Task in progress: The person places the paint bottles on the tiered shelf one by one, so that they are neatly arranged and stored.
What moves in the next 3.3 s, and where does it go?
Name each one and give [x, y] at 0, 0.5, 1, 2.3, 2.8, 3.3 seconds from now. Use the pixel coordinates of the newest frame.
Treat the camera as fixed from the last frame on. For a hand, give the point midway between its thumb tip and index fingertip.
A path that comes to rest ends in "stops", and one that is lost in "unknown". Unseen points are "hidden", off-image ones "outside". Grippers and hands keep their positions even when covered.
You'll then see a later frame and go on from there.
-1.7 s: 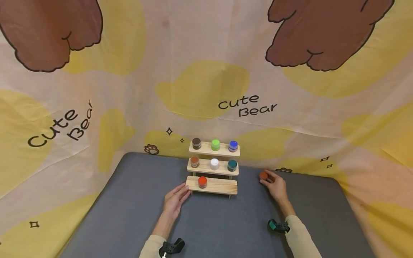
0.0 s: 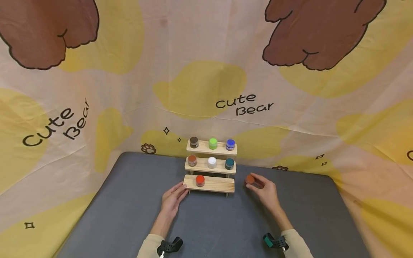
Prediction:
small paint bottle with burnt-orange lid: [249, 180] [244, 181] [236, 182] [220, 183] stops
right hand: [247, 180] [242, 181] [233, 181] [217, 182] stops

